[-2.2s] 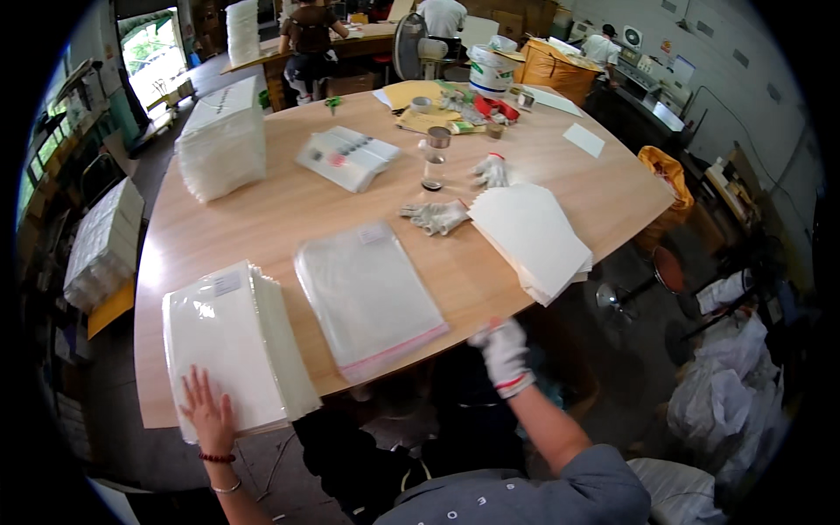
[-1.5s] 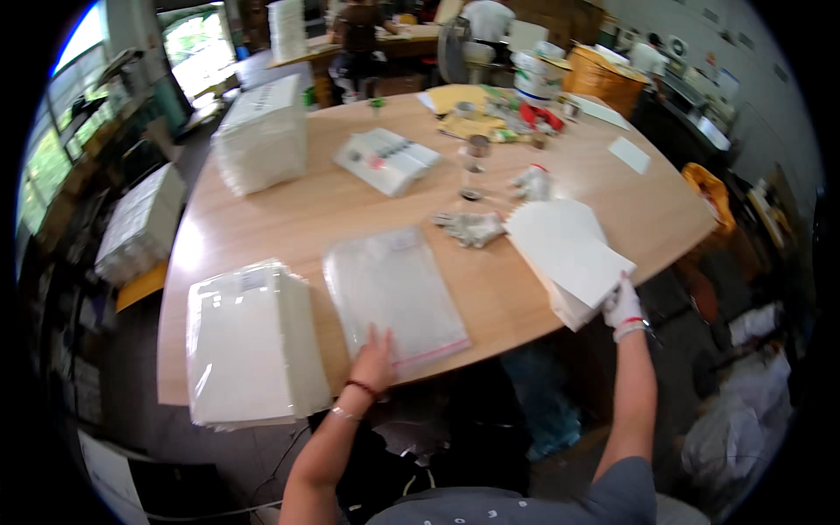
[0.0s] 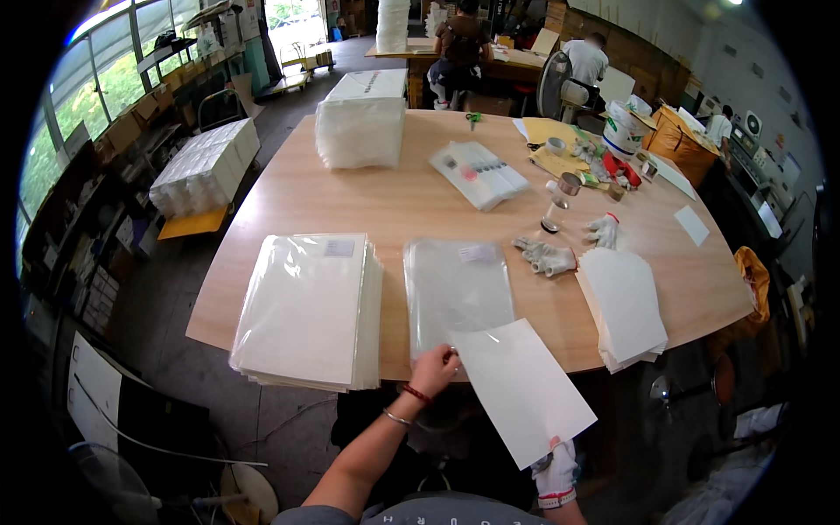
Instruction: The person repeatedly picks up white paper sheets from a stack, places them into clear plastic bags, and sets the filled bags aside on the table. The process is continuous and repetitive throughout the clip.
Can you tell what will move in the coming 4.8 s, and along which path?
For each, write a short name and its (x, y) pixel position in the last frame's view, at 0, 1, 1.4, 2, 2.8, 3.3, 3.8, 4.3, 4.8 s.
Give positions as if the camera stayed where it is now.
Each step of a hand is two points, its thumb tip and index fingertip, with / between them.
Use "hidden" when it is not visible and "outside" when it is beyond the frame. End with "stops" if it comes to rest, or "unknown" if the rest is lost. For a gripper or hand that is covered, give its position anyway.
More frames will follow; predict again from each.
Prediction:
white paper sheet: (522, 390) (492, 332) (486, 331) (491, 331) (492, 347) (299, 292) (303, 303) stops
clear plastic bag: (459, 299) (491, 335) (485, 333) (489, 331) (491, 347) (299, 292) (303, 303) stops
left hand: (453, 356)/(452, 355) (444, 396)/(453, 400) (431, 391)/(446, 397) (434, 400)/(442, 390) (444, 389)/(441, 383) (233, 346)/(232, 331) (290, 345)/(283, 318) (372, 386)/(374, 380) (439, 339)/(439, 334)
right hand: (556, 433)/(554, 428) (475, 405)/(476, 406) (507, 395)/(508, 395) (536, 392)/(537, 384) (528, 400)/(528, 385) (352, 359)/(348, 347) (506, 366)/(503, 365) (641, 359)/(637, 359) (654, 340)/(651, 342)

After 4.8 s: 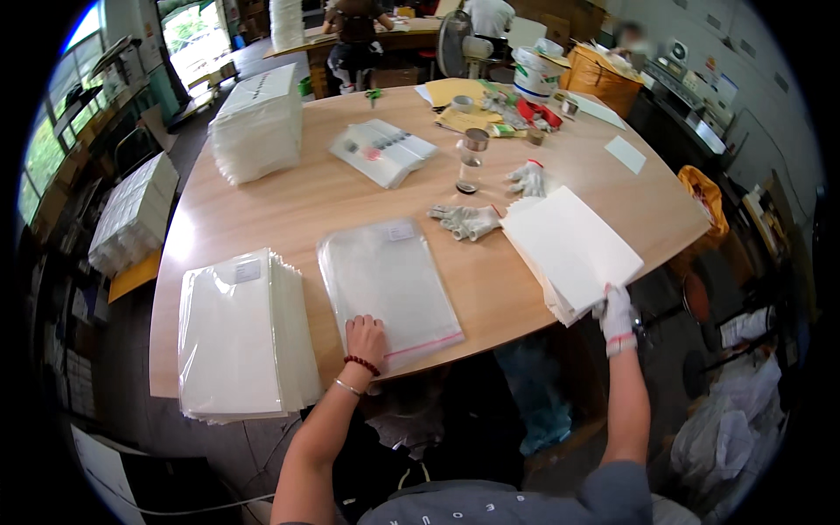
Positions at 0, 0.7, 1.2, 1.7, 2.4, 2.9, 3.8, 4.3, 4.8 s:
white paper sheet: (577, 247) (460, 360) (471, 372) (415, 313) (411, 314) (410, 316) (411, 331) (223, 335) (226, 338)
clear plastic bag: (390, 291) (382, 287) (386, 290) (412, 311) (411, 317) (410, 319) (411, 331) (223, 336) (226, 338)
left hand: (375, 333)/(375, 328) (363, 326)/(362, 327) (414, 352)/(415, 346) (433, 389)/(434, 382) (383, 398)/(398, 398) (372, 405)/(367, 391) (379, 392)/(379, 390) (185, 395)/(174, 380) (225, 377)/(207, 353)
right hand: (607, 283)/(604, 285) (521, 404)/(516, 404) (524, 413)/(516, 413) (458, 367)/(452, 368) (441, 384)/(439, 377) (515, 375)/(515, 366) (472, 371)/(470, 360) (275, 386)/(272, 378) (532, 319)/(528, 316)

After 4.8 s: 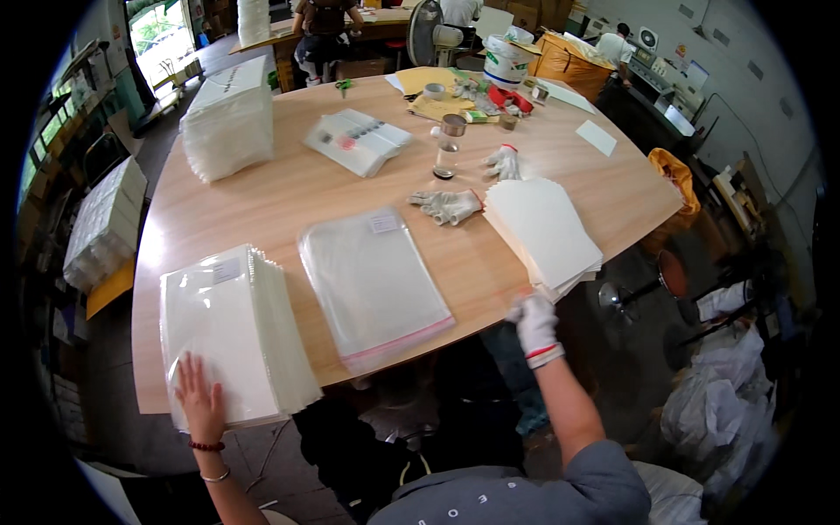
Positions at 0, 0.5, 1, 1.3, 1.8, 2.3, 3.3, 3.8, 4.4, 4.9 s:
white paper sheet: (546, 231) (547, 226) (503, 297) (453, 365) (456, 350) (405, 311) (393, 302) (391, 299) (390, 311) (288, 325)
clear plastic bag: (374, 286) (374, 286) (369, 284) (369, 275) (367, 272) (402, 306) (394, 305) (391, 300) (390, 311) (288, 325)
left hand: (214, 384)/(194, 360) (363, 375)/(364, 352) (363, 324)/(357, 322) (359, 320)/(356, 317) (383, 336)/(383, 335) (437, 379)/(437, 373) (366, 387)/(384, 387) (371, 396)/(368, 380) (357, 384)/(361, 390) (247, 418)/(250, 417)
right hand: (519, 300)/(515, 297) (589, 263)/(579, 268) (565, 323)/(555, 315) (523, 375)/(511, 368) (509, 387)/(500, 386) (451, 362)/(444, 363) (541, 305)/(538, 313) (470, 349)/(468, 340) (466, 336)/(474, 336) (375, 373)/(365, 358)

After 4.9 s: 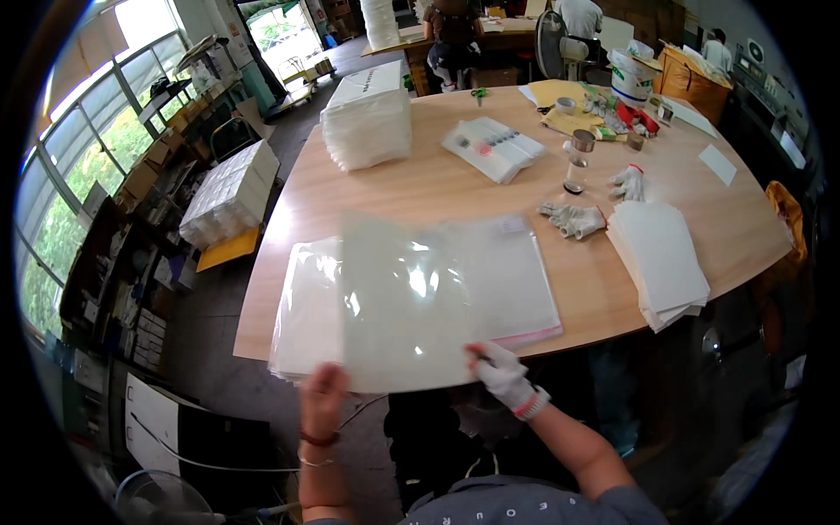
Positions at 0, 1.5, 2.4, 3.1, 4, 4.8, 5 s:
white paper sheet: (408, 304) (331, 306) stops
clear plastic bag: (408, 304) (331, 306) stops
white paper sheet: (659, 256) (664, 243) (546, 358) (547, 349) (527, 304) stops
clear plastic bag: (509, 276) (509, 276) (481, 275) (480, 274) (526, 304) (528, 306) (534, 305)
left hand: (345, 375)/(348, 375) (477, 330)/(478, 314) (467, 307)/(465, 312) (499, 332)/(496, 327) (503, 378)/(505, 373) (472, 377)/(489, 388) (461, 387)/(460, 370)
right hand: (477, 362)/(471, 347) (699, 276)/(696, 284) (598, 406)/(594, 406) (593, 405)/(586, 407) (553, 372)/(548, 370) (654, 381)/(653, 386) (611, 387)/(613, 378)

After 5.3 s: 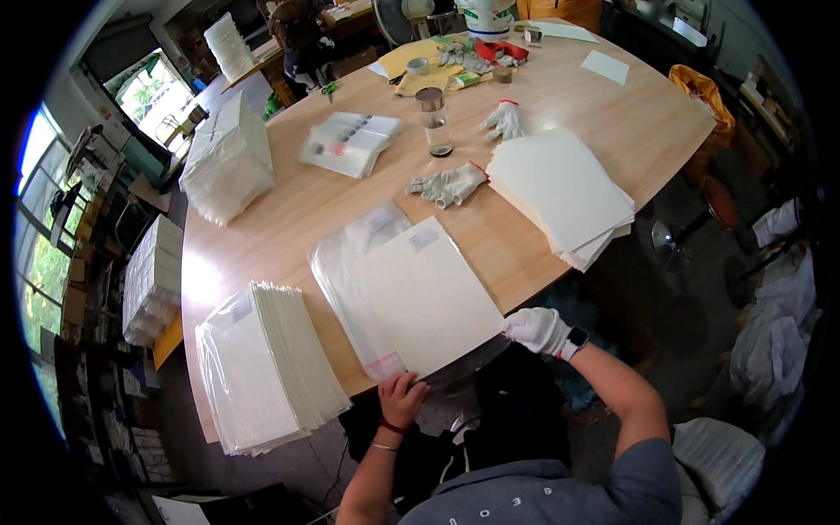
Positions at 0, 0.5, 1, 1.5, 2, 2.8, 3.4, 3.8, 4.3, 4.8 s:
white paper sheet: (425, 297) (429, 300) (332, 347) (242, 376) (259, 370) (249, 372) stops
clear plastic bag: (425, 297) (429, 300) (332, 347) (241, 377) (259, 370) (249, 372) stops
white paper sheet: (563, 190) (563, 190) (563, 190) (563, 190) (563, 190) (563, 190) (573, 176) (492, 354) (490, 336) (444, 309)
clear plastic bag: (341, 278) (341, 278) (341, 278) (341, 278) (341, 278) (341, 278) (341, 278) (377, 285) (372, 287) (433, 313)
left hand: (425, 390)/(423, 381) (402, 379)/(405, 386) (321, 429)/(320, 425) (228, 422)/(196, 410) (237, 396)/(254, 395) (310, 475)/(325, 457) (399, 330)/(397, 327) (391, 329)/(389, 319) (415, 336)/(416, 334) (476, 360)/(475, 354)
right hand: (512, 335)/(508, 332) (504, 316)/(511, 315) (434, 376)/(422, 364) (293, 408)/(295, 404) (294, 379)/(308, 339) (573, 244)/(579, 234) (615, 211)/(614, 215) (567, 341)/(555, 334) (554, 361)/(546, 356) (493, 352)/(487, 355)

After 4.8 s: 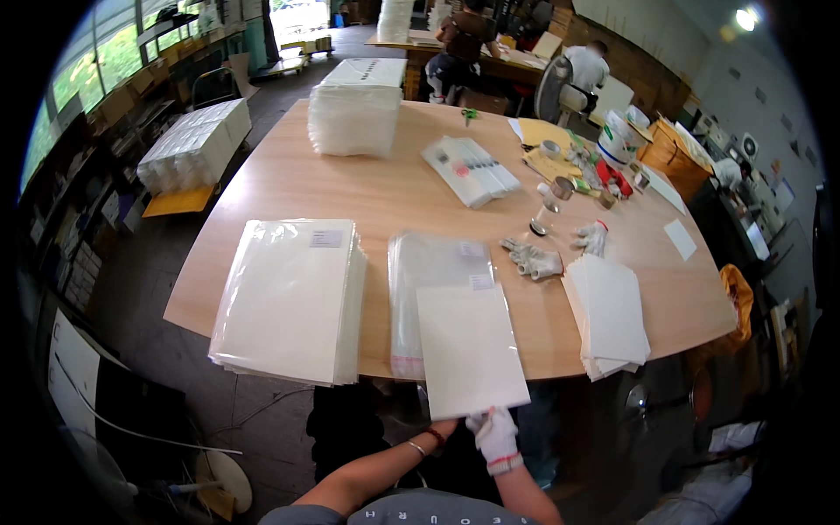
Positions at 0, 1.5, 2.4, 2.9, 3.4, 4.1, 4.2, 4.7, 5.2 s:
white paper sheet: (471, 349) (460, 328) (440, 349) (283, 291) stops
clear plastic bag: (470, 346) (461, 328) (441, 349) (283, 291) stops
white paper sheet: (609, 308) (609, 308) (609, 308) (609, 308) (609, 308) (617, 307) (617, 303) (502, 395) (493, 389)
clear plastic bag: (407, 299) (407, 299) (407, 299) (407, 299) (407, 299) (407, 299) (407, 299) (441, 298) (443, 295)
left hand: (466, 404)/(465, 399) (413, 403)/(419, 391) (400, 390)/(396, 389) (227, 334)/(217, 306) (278, 340)/(267, 308) (428, 364)/(433, 344) (425, 354)/(429, 334) (421, 323)/(421, 321) (419, 336)/(423, 341)
right hand: (494, 404)/(488, 404) (512, 388)/(516, 385) (482, 403)/(480, 386) (321, 355)/(324, 352) (569, 411)/(573, 409) (629, 345)/(621, 354) (644, 343)/(633, 352) (567, 422)/(560, 412) (529, 438)/(523, 437)

